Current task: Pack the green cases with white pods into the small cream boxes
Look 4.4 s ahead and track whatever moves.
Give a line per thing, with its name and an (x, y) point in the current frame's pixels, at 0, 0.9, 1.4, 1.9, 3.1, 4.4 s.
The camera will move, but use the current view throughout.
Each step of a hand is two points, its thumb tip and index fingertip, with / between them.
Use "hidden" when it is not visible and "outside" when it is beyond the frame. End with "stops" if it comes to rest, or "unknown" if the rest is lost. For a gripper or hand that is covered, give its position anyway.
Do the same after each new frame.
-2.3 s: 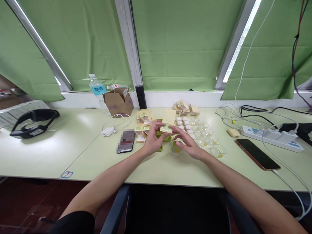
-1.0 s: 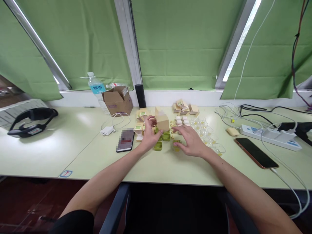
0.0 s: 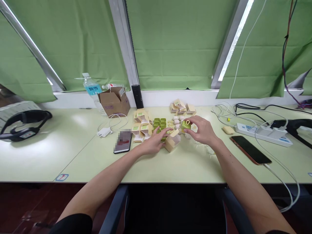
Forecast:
assembled green case with pod and clear cover: (185, 126) (173, 133) (173, 134) (170, 140) hidden hidden
left hand: (163, 144)/(174, 130) (167, 139)/(174, 135) (162, 139)/(171, 129) (163, 140)/(171, 128) (169, 138)/(168, 132) (166, 143)/(167, 143)
right hand: (184, 129)/(184, 123) (175, 139)/(173, 126) (174, 140)/(175, 131) (173, 138)/(173, 140) (174, 137)/(176, 128) (174, 143)/(175, 144)

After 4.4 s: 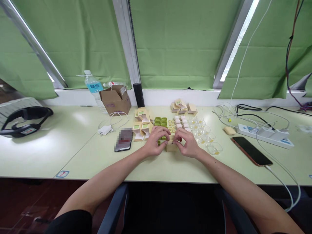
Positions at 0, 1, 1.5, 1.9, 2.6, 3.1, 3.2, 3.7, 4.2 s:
small cream box: (171, 145) (171, 143) (174, 142) (174, 142) (177, 141) (167, 108) (163, 105) (161, 110) (160, 108)
left hand: (167, 142)/(168, 142) (163, 140)/(169, 137) (163, 139)/(170, 131) (164, 141)/(172, 134) (175, 146)/(178, 133) (166, 111)/(165, 102) (162, 108)/(161, 100) (158, 111)/(159, 105) (158, 117)/(160, 114)
right hand: (175, 142)/(176, 143) (180, 144)/(171, 137) (176, 146)/(173, 133) (184, 139)/(178, 129) (189, 128)/(185, 123) (192, 131)/(189, 126) (192, 132)/(188, 127) (191, 133)/(187, 128) (188, 135)/(184, 130)

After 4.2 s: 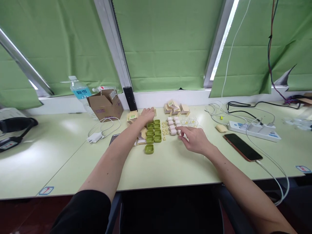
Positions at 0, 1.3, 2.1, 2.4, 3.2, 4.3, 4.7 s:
green case base: (149, 149) (149, 148) (149, 128) (150, 128) (155, 124) (162, 131) (164, 133)
small yellow ring clip: hidden hidden hidden (165, 138) (168, 134) (168, 130) (166, 132)
left hand: (151, 120)/(154, 117) (150, 152)/(148, 146) (158, 129)/(155, 120) (157, 129)/(155, 118) (154, 125)/(157, 118) (161, 132)/(164, 124) (163, 134)/(167, 126)
right hand: (181, 136)/(177, 131) (174, 148)/(176, 151) (170, 143)/(167, 142) (168, 142)/(165, 140) (169, 134)/(167, 136) (171, 130)/(167, 130) (169, 133)/(165, 133)

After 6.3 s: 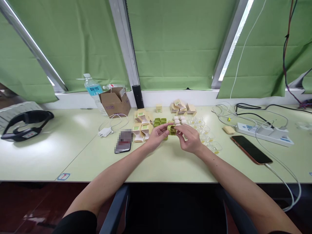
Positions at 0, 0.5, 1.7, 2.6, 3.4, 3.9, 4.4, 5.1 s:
left hand: (171, 131)/(174, 124) (175, 135)/(169, 125) (171, 128)/(168, 131) (169, 127)/(167, 127) (168, 128)/(173, 129) stops

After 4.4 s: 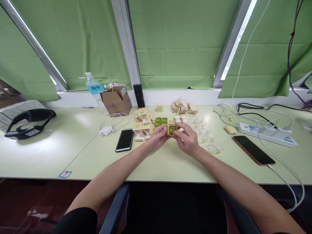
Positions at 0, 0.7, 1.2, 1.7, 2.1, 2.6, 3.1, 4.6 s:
green case base: (172, 130) (172, 130) (172, 130) (167, 125) (165, 123) (165, 124) (165, 124) (170, 128)
white pod: hidden hidden hidden hidden hidden (188, 134) (187, 128) (175, 128)
left hand: (170, 128)/(175, 127) (169, 128)/(175, 126) (169, 128)/(175, 127) (164, 123)/(168, 121) (162, 122)/(165, 120) (162, 122)/(165, 120) (162, 122)/(165, 120) (173, 131)/(172, 123)
right hand: (174, 134)/(171, 134) (175, 134)/(170, 133) (174, 134)/(170, 132) (182, 126)/(179, 121) (187, 130)/(185, 128) (192, 134)/(190, 132) (178, 128)/(180, 125) (175, 128)/(174, 127)

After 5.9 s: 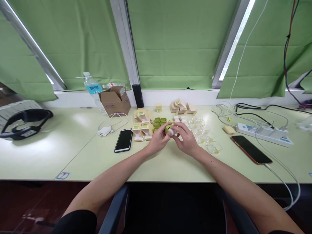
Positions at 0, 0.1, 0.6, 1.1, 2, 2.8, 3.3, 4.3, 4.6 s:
green case base: (167, 129) (167, 129) (168, 129) (167, 131) (167, 130) (169, 129) (163, 123) (159, 121) (160, 122)
white pod: (171, 132) (171, 132) (171, 132) (171, 131) (170, 130) (172, 129) (164, 123) (161, 121) (162, 122)
clear plastic cover: (214, 148) (214, 148) (214, 148) (214, 148) (214, 148) (214, 148) (214, 148) (173, 127) (173, 130)
left hand: (173, 132)/(172, 124) (173, 133)/(173, 125) (171, 135)/(172, 125) (176, 135)/(176, 126) (173, 133)/(174, 129) (169, 128)/(172, 126) (161, 123)/(164, 119) (159, 121)/(161, 117) (159, 122)/(161, 117)
right hand: (173, 134)/(169, 129) (173, 134)/(168, 129) (173, 134)/(168, 130) (175, 134)/(170, 126) (172, 134)/(168, 126) (173, 133)/(170, 122) (205, 135)/(203, 137) (171, 130)/(175, 124) (175, 132)/(176, 124)

